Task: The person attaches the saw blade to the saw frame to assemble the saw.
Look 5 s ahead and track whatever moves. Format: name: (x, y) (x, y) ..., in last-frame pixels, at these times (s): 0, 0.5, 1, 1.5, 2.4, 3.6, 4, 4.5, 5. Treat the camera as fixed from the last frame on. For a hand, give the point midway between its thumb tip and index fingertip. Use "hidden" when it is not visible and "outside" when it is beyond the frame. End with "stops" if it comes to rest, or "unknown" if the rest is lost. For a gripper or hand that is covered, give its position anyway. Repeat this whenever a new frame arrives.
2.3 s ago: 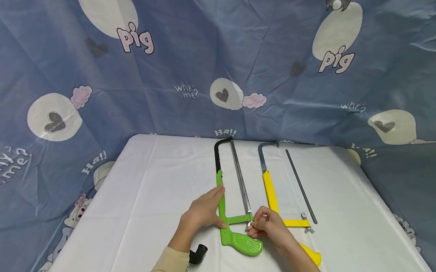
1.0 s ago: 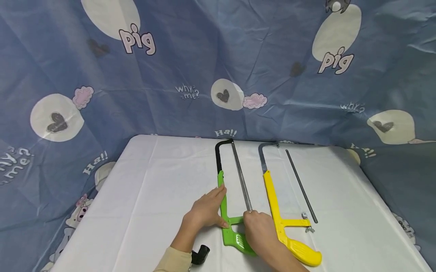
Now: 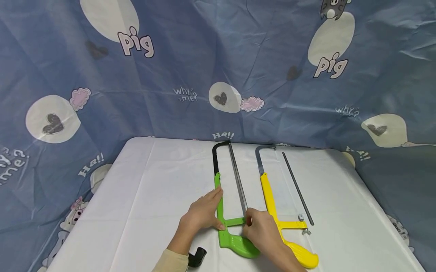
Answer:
right hand: (243, 227) (247, 226) (246, 222) (247, 223) (245, 225) (249, 222) (250, 218) (262, 213) (273, 211)

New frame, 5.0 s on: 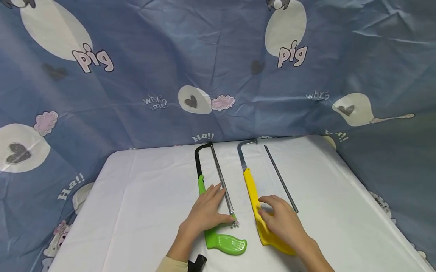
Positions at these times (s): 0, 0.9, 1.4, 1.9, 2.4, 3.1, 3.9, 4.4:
dark saw blade: (280, 177) (280, 177) (280, 177) (280, 176) (283, 175) (280, 175) (272, 170) (271, 170)
left hand: (226, 203) (251, 211) (256, 214) (258, 217) unknown
right hand: (253, 206) (277, 197) (286, 198) (288, 202) (288, 203) (290, 200) (281, 193) (279, 194)

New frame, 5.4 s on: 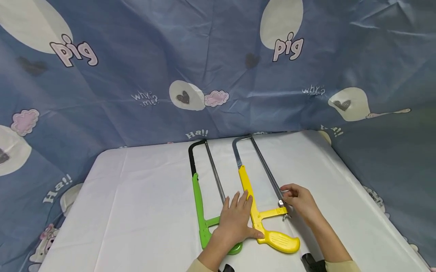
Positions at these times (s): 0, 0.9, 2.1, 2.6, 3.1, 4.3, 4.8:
right hand: (277, 194) (275, 196) (277, 219) (279, 218) (281, 217) (281, 221) (278, 219)

